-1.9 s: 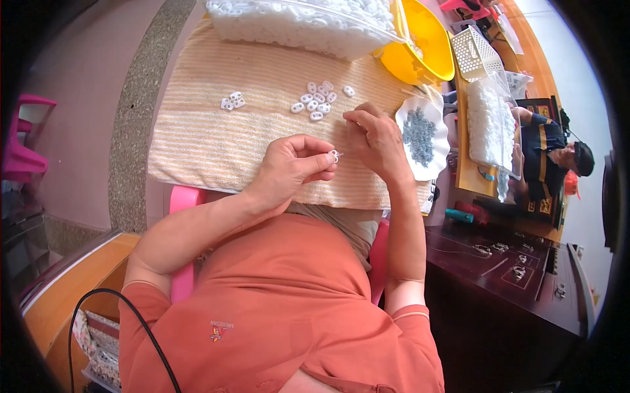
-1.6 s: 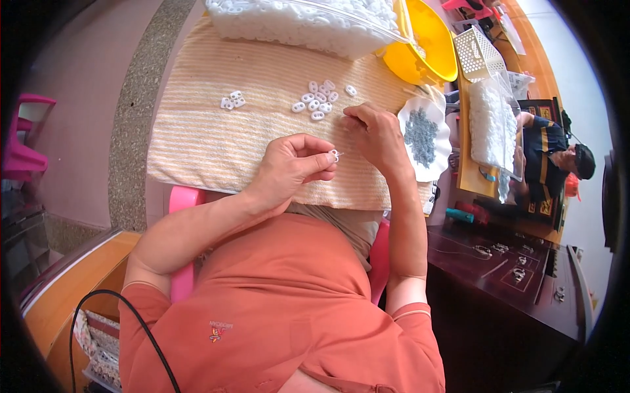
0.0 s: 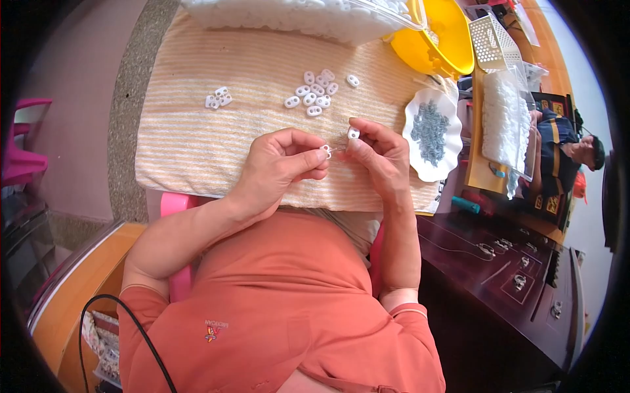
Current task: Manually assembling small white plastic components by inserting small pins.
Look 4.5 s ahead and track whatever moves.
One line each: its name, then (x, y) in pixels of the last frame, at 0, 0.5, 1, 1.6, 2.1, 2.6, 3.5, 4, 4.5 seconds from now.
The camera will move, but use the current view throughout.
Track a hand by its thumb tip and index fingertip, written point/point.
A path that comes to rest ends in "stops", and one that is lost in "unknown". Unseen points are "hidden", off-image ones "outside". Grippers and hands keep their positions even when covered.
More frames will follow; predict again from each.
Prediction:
white oval two-hole shell: (353, 134) (343, 141) (341, 146) (342, 149) (343, 152) (338, 153) stops
right hand: (352, 140)/(350, 125) (347, 146)/(341, 128) (344, 157)/(338, 135) (347, 158)/(339, 137) (348, 159)/(340, 139) (343, 162)/(335, 141) (339, 165)/(332, 145) stops

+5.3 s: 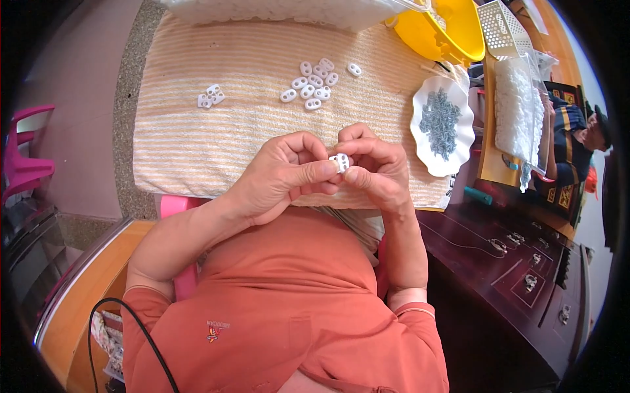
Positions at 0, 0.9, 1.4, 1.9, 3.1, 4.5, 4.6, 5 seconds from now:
left hand: (330, 163)/(325, 160) (334, 169)/(329, 168) (332, 163)/(332, 161) (342, 171)/(341, 168) (322, 162)/(315, 157) (326, 154)/(329, 142) (326, 156)/(329, 144) (329, 157)/(332, 148)
right hand: (349, 175)/(340, 150) (344, 183)/(339, 156) (408, 113)/(414, 106) (341, 67)/(338, 52) (285, 101)/(286, 91) (436, 138)/(439, 128) (436, 136)/(436, 127) (431, 133)/(431, 129)

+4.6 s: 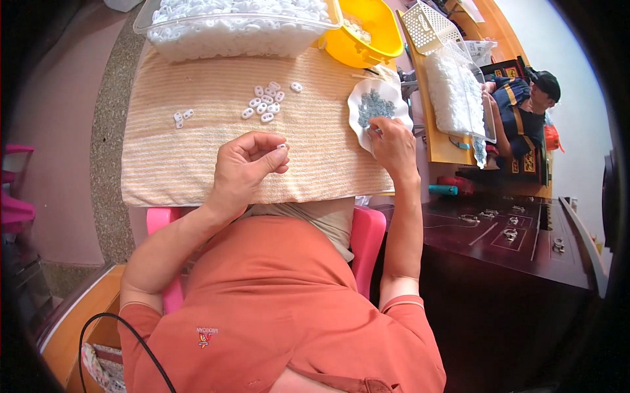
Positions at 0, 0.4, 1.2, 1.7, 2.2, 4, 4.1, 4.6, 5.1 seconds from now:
small white plastic insert: (282, 146) (283, 149) (285, 150) (300, 162) (291, 153) (291, 156) stops
tiny metal spring pin: hidden hidden hidden (341, 141) (299, 155) stops
left hand: (282, 151)/(284, 144) (285, 152)/(286, 146) (285, 153)/(287, 148) (296, 166)/(298, 163) (289, 157)/(286, 158) (287, 159)/(291, 150) stops
right hand: (376, 130)/(375, 122) (372, 128)/(371, 124) (378, 128)/(383, 125) (343, 141)/(358, 136) (306, 154)/(320, 146) (302, 156)/(301, 156) (302, 156)/(301, 156) (300, 158)/(299, 157) (301, 160)/(298, 161)

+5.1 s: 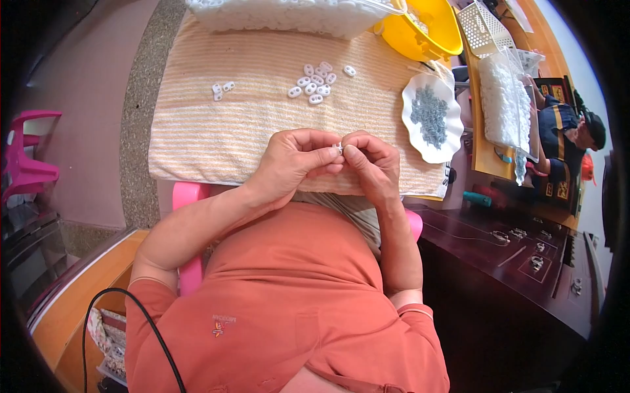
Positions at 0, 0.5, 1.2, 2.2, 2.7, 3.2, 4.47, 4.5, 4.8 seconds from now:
white oval two-hole shell: (315, 99) (315, 99) (315, 99) (315, 99) (315, 99) (315, 99) hidden hidden (340, 121)
small white plastic insert: (338, 148) (337, 148) (337, 152) (337, 143) (337, 147) (336, 141) (334, 136) stops
tiny metal spring pin: (343, 148) hidden hidden (344, 144) (342, 147) (342, 140) (339, 133) (340, 134) hidden
left hand: (334, 150)/(338, 141) (335, 151)/(340, 143) (336, 154)/(341, 146) (332, 146)/(337, 138) (334, 149)/(338, 140) (330, 143)/(335, 134) (326, 138)/(331, 129) stops
right hand: (347, 149)/(344, 150) (345, 149)/(342, 151) (346, 149)/(344, 155) (347, 151)/(341, 140) (347, 150)/(344, 142) (354, 135)/(350, 128) (344, 123)/(338, 110) (344, 124)/(338, 111) (346, 127)/(341, 117)

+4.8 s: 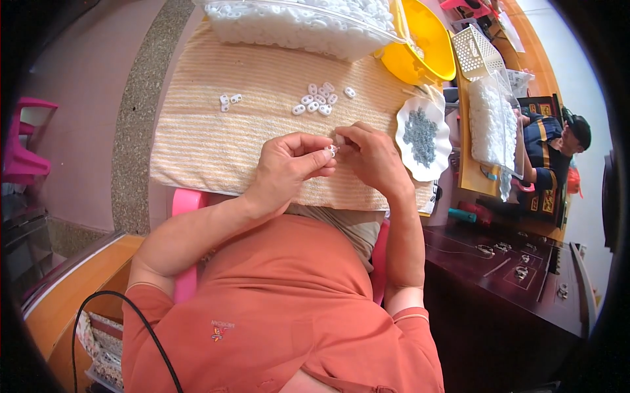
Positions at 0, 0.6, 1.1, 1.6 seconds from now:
white oval two-hole shell: (340, 140) (344, 149) (344, 151) (341, 154)
right hand: (345, 146)/(340, 135) (344, 160)/(341, 140) stops

